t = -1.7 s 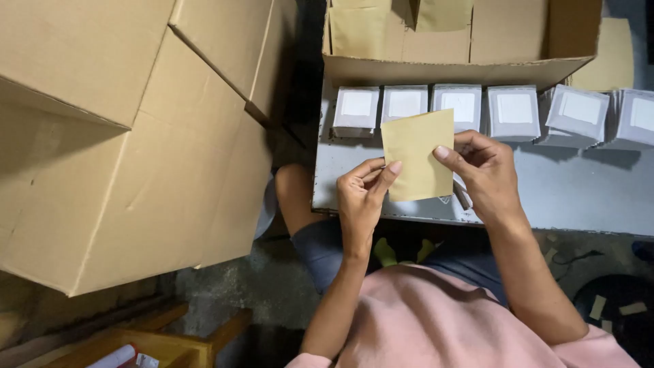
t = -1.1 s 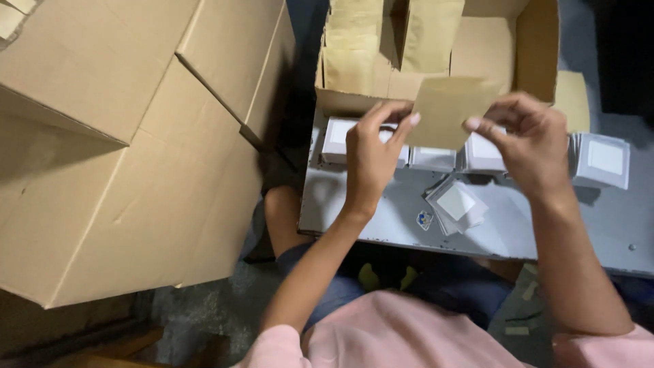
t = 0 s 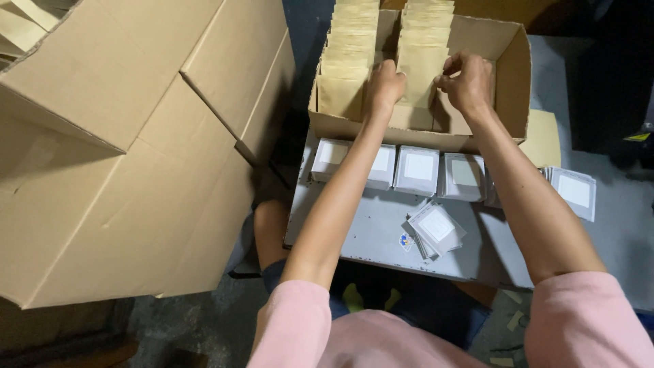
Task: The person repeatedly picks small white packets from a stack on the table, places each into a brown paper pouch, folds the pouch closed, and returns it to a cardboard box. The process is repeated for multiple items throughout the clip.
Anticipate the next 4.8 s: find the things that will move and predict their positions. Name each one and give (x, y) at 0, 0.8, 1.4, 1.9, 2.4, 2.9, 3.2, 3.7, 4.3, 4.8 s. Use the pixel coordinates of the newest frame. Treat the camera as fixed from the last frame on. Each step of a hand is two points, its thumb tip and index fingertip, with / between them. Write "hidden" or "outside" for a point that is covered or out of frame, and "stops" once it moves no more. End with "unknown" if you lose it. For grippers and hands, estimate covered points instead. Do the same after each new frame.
brown paper pouch: (543, 139) (543, 139) (543, 139) (543, 139) (539, 137) (592, 110) (455, 203) (367, 230) (345, 208) (347, 229)
left hand: (395, 75)/(398, 81) (388, 83)/(392, 81) (410, 75)/(409, 49) (339, 186)/(342, 174) (334, 202)/(336, 191) (331, 202)/(334, 194) (335, 205)/(333, 193) (334, 217)/(332, 208) (313, 207)/(313, 203) (318, 216)/(314, 190)
right hand: (439, 80)/(446, 73) (430, 88)/(443, 67) (473, 66)/(490, 55) (560, 126)/(588, 118) (533, 147)/(568, 136) (581, 128)/(594, 121) (479, 197)/(485, 189) (393, 224)/(406, 199) (373, 216)/(382, 199) (374, 225)/(374, 228)

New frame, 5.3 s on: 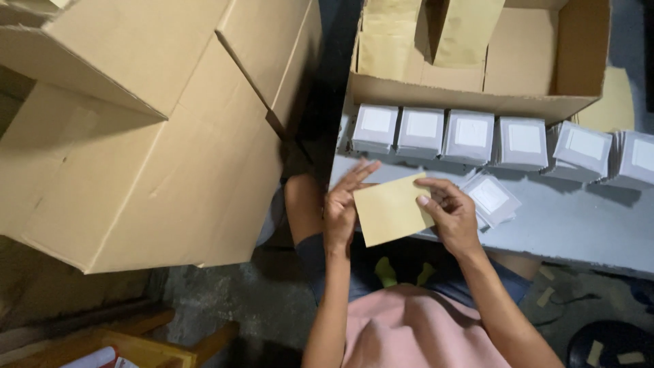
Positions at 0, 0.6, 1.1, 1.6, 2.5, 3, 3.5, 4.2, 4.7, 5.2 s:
brown paper pouch: (393, 209) (397, 215) (402, 181) (391, 180) (386, 187) (386, 190) (390, 190) (395, 193) (410, 176) (382, 187)
left hand: (344, 190)/(365, 168) (390, 197)/(385, 190) (374, 186)/(366, 174) (351, 174)/(353, 176) (352, 177)/(356, 181) (350, 182)/(354, 182) (353, 182)/(357, 182) (359, 175)/(365, 176) (363, 177)/(363, 171) (393, 199)/(352, 157)
right hand: (421, 198)/(422, 179) (432, 194)/(428, 194) (437, 188)/(451, 173) (422, 190)/(436, 171) (413, 196)/(425, 178) (415, 195)/(420, 192) (424, 197)/(419, 186) (428, 195)/(412, 190) (436, 194)/(430, 173) (392, 226)/(393, 202)

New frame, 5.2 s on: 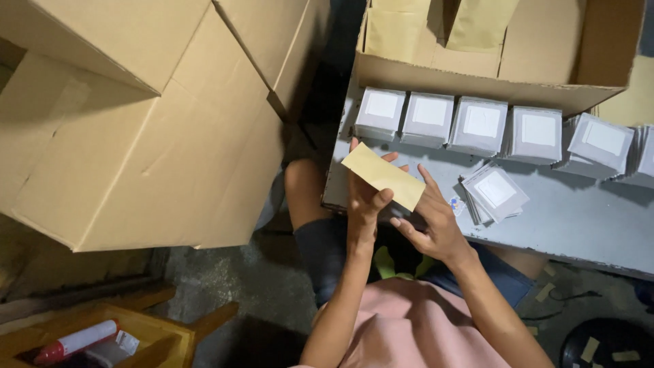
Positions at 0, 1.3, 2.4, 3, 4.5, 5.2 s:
brown paper pouch: (383, 176) (366, 168) (359, 162) (378, 168) (424, 181) (413, 167)
bunch of white packets: (495, 190) (496, 194) (416, 178) (423, 183) hidden hidden
left hand: (393, 190)/(353, 143) (364, 174)/(338, 150) (360, 164)/(328, 148) (387, 173)/(341, 148) (356, 181)/(374, 157) (400, 190)/(390, 175)
right hand: (391, 218)/(394, 192) (498, 204)/(535, 180) (422, 182)/(431, 184) (420, 186)/(427, 185) (445, 185)/(449, 182) (425, 174)/(425, 174)

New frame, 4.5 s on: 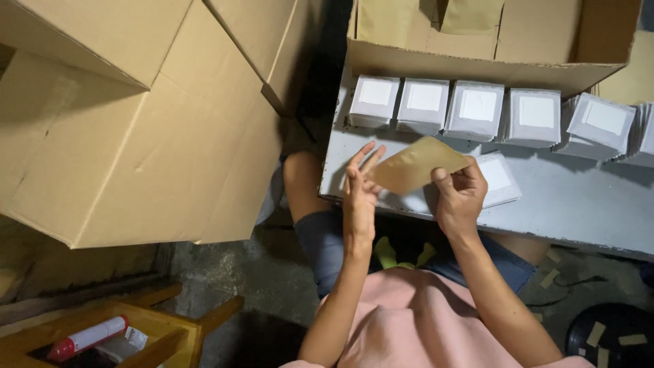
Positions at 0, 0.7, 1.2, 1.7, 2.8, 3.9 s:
brown paper pouch: (419, 167) (407, 153) (422, 154) outside outside outside
left hand: (349, 168)/(368, 144) (394, 176)/(384, 162) (400, 174)/(391, 151) (486, 5)/outside outside outside
right hand: (440, 169)/(445, 167) (420, 159)/(420, 159) (431, 160)/(434, 151) outside outside outside

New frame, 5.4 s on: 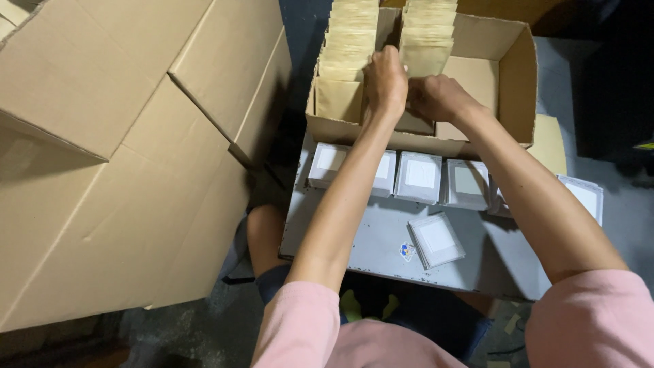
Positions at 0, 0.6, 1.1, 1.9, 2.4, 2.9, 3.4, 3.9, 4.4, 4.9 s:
brown paper pouch: (423, 70) (425, 68) (410, 82) stops
brown paper pouch: (549, 144) (549, 144) (549, 144) (553, 125) (433, 185) (346, 219) (344, 216) (352, 208) (355, 207) (346, 208)
left hand: (395, 67)/(399, 72) (393, 72)/(404, 76) (375, 124)/(370, 106) (327, 207)/(327, 197) (330, 214)/(330, 200) (326, 217)/(324, 222) (316, 210)/(316, 224) (328, 219)/(329, 226) (331, 219)/(327, 219) (318, 212)/(316, 215)
right hand: (420, 101)/(412, 103) (422, 102)/(409, 94) (589, 85)/(602, 71) (573, 138)/(587, 128) (440, 210)/(453, 198) (364, 218)/(372, 205) (369, 220)/(379, 199) (356, 232)/(366, 219) (367, 220)/(378, 213) (378, 217)/(380, 209)

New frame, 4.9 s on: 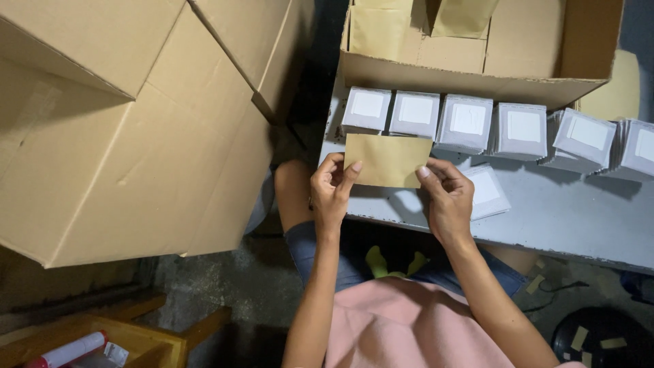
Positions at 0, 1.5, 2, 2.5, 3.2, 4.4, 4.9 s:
brown paper pouch: (386, 160) (384, 168) (384, 164) (386, 171) (404, 165) (383, 169) (362, 162)
left hand: (359, 163)/(355, 167) (368, 166)/(358, 166) (363, 166)/(354, 167) (353, 164)/(354, 168) (363, 161)/(361, 164) (391, 185)/(347, 138) (363, 170)/(333, 145)
right hand: (421, 169)/(423, 161) (411, 173)/(419, 170) (407, 180)/(411, 168) (412, 176)/(404, 175) (444, 166)/(424, 162) (391, 223)/(397, 184) (482, 197)/(500, 174)

